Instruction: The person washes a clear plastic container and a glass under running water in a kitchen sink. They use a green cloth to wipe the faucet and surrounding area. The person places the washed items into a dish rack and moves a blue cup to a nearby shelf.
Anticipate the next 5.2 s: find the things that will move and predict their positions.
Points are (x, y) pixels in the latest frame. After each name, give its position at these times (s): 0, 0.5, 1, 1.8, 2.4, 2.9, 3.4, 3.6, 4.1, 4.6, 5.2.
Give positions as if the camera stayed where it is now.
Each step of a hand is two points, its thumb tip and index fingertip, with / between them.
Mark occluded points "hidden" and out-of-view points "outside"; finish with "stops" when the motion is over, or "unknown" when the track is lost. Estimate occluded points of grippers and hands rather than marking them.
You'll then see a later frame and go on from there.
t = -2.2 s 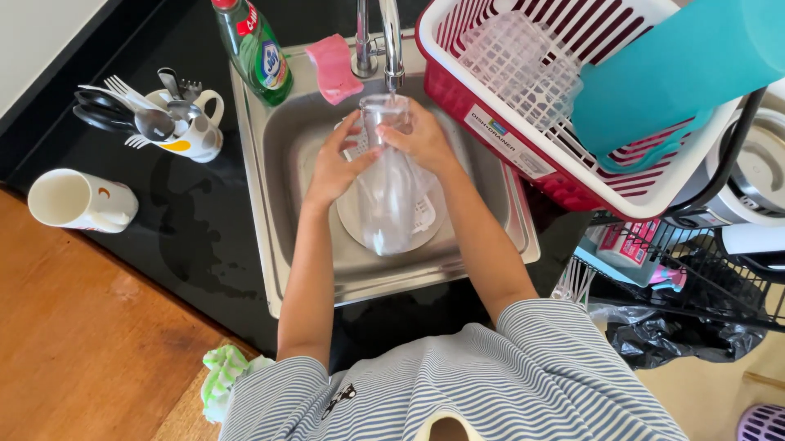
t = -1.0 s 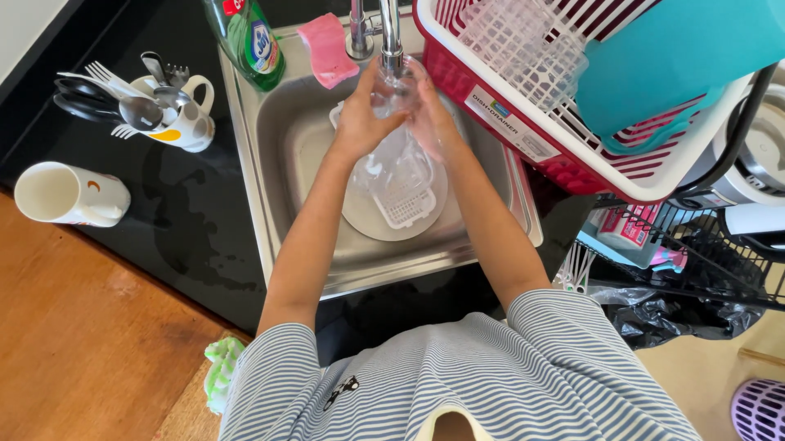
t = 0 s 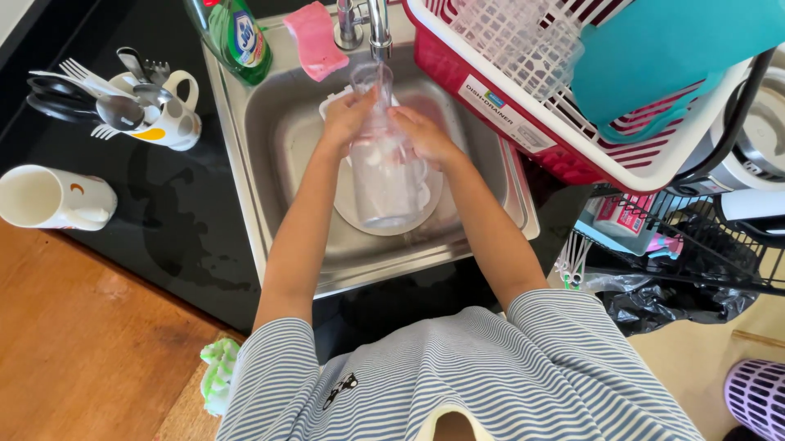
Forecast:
clear glass carafe: (380, 153) (381, 165) (368, 117) (362, 136) (370, 126) (362, 93) (342, 82) (345, 88) (378, 116) (362, 107) (363, 108)
left hand: (377, 93)/(370, 96) (374, 97)/(368, 114) (374, 91)/(335, 44) (368, 109)/(348, 65) (378, 102)/(357, 63) (371, 68)/(325, 26) (326, 48)/(298, 30) (330, 47)/(313, 33) (371, 96)/(365, 51) (309, 102)/(310, 87) (312, 100)/(313, 88)
right hand: (393, 111)/(382, 112) (387, 104)/(372, 130) (379, 80)/(379, 54) (379, 24)/(376, 9) (391, 15)/(354, 29) (389, 109)/(391, 82) (385, 103)/(385, 74) (385, 91)/(379, 71) (369, 107)/(377, 74) (359, 99)/(370, 64) (375, 97)/(383, 63)

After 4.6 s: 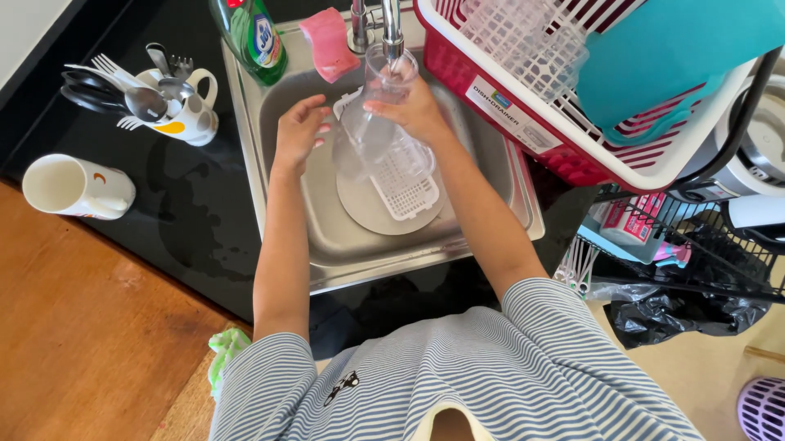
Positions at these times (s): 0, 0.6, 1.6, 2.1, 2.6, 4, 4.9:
clear glass carafe: (373, 116) (374, 117) (374, 108) (374, 107) (375, 111) (383, 160) (365, 114)
left hand: (321, 110)/(323, 96) (324, 109)/(325, 97) (326, 104)/(327, 92) (325, 104)/(326, 92) (322, 101)/(323, 92) (384, 104)/(367, 84) (401, 110)/(371, 47)
right hand: (370, 108)/(382, 75) (385, 106)/(395, 74) (375, 104)/(389, 69) (373, 103)/(385, 68) (373, 107)/(383, 74) (398, 90)/(369, 110) (426, 87)/(396, 95)

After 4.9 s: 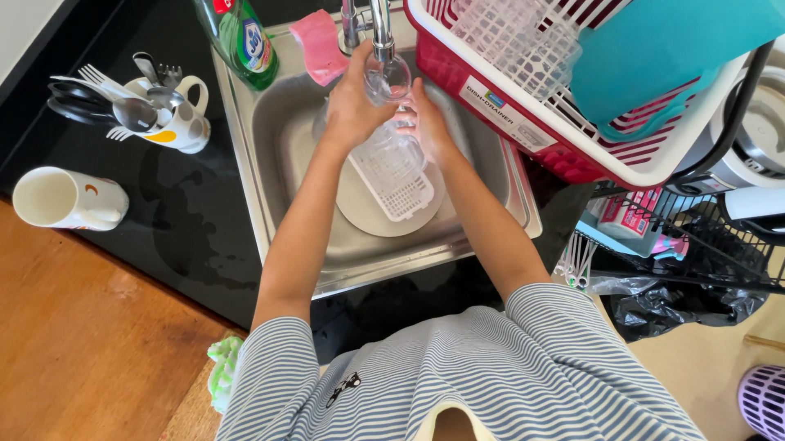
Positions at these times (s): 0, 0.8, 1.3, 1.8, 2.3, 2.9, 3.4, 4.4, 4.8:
clear glass carafe: (359, 110) (334, 117) (356, 104) (326, 101) (303, 89) (316, 110) (379, 120) (373, 169) (370, 169)
left hand: (396, 105)/(363, 41) (383, 117)/(364, 52) (372, 122)/(349, 59) (374, 157)/(374, 149) (379, 114)/(354, 95) (363, 103)/(379, 113) (337, 102)/(348, 102) (374, 109)/(382, 115) (389, 126)/(368, 105)
right hand: (420, 81)/(390, 90) (399, 91)/(394, 73) (367, 103)/(373, 66) (382, 76)/(384, 70) (398, 83)/(372, 86) (368, 95)/(381, 52) (350, 86)/(367, 54) (377, 60)/(367, 74) (404, 48)/(384, 62)

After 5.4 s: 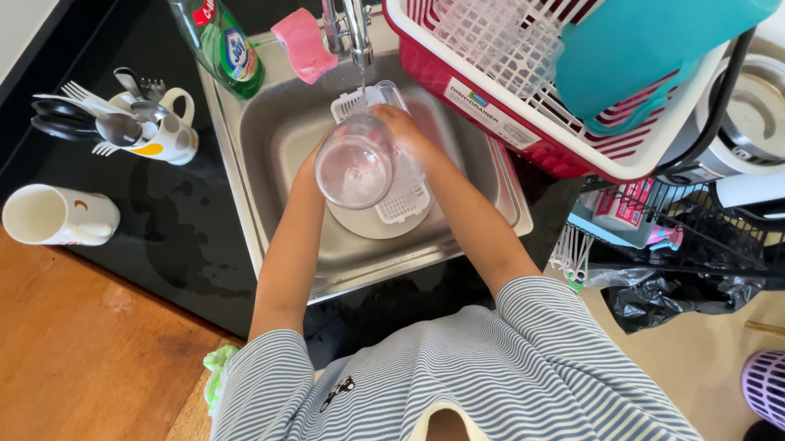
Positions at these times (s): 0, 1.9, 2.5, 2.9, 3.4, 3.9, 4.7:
clear glass carafe: (357, 162) outside outside hidden hidden hidden hidden
clear plastic container lid: (392, 137) (392, 137) (392, 137) (392, 137) (344, 117) (339, 114) (324, 101)
left hand: (361, 112)/(382, 129) (474, 7)/outside (469, 9)/outside outside (307, 71)/(312, 61) (348, 114)/(339, 107) (318, 87)/(315, 71)
right hand: (375, 109)/(368, 107) outside outside unknown

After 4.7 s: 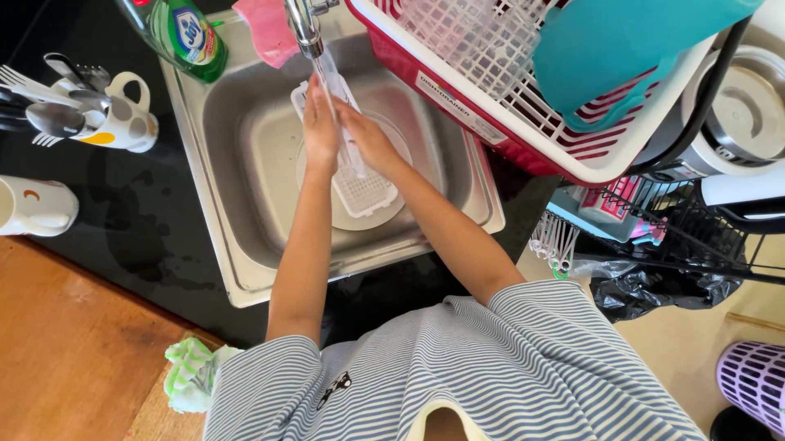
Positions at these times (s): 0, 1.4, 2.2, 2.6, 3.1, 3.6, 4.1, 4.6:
clear plastic container lid: (340, 116) (327, 102) (326, 149) (329, 152) (366, 144) (384, 129) (362, 142) (377, 138)
left hand: (323, 91)/(319, 73) (331, 99)/(322, 70) (320, 136)/(312, 115) (375, 160)/(365, 135) (350, 102)/(347, 97) (337, 83)/(338, 82) (324, 88)/(324, 93) (349, 78)/(352, 78)
right hand: (342, 116)/(331, 97) (364, 103)/(353, 93) (343, 105)/(337, 81) (372, 100)/(356, 96) (424, 130)/(422, 113) (422, 138)/(436, 122) (368, 121)/(355, 92) (375, 106)/(376, 69)

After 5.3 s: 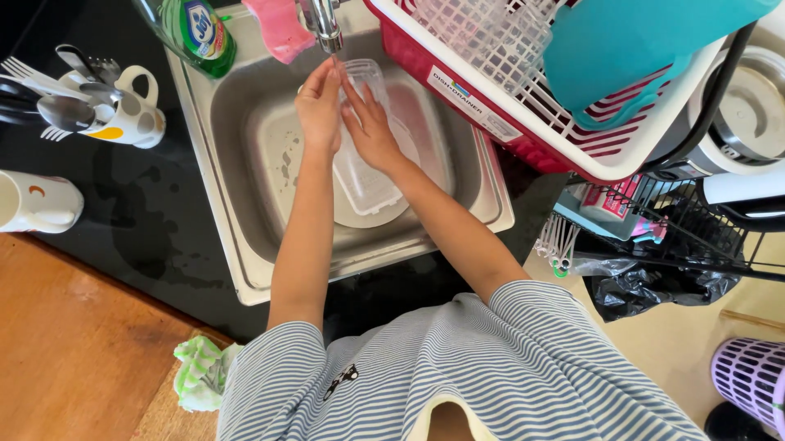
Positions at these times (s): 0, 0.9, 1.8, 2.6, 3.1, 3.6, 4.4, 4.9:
clear plastic container lid: (365, 132) (366, 108) (350, 133) (360, 128) (363, 143) (366, 107) (318, 110) (313, 100)
left hand: (334, 73)/(335, 61) (326, 79)/(325, 57) (311, 98)/(301, 84) (347, 93)/(350, 75) (337, 102)/(334, 86) (358, 88)/(348, 66) (295, 106)/(281, 84) (302, 106)/(289, 84)
right hand: (343, 114)/(344, 80) (343, 111)/(339, 81) (390, 104)/(381, 98) (363, 85)/(361, 59) (412, 97)/(396, 95) (361, 95)/(367, 75) (341, 50)/(352, 1) (311, 9)/outside

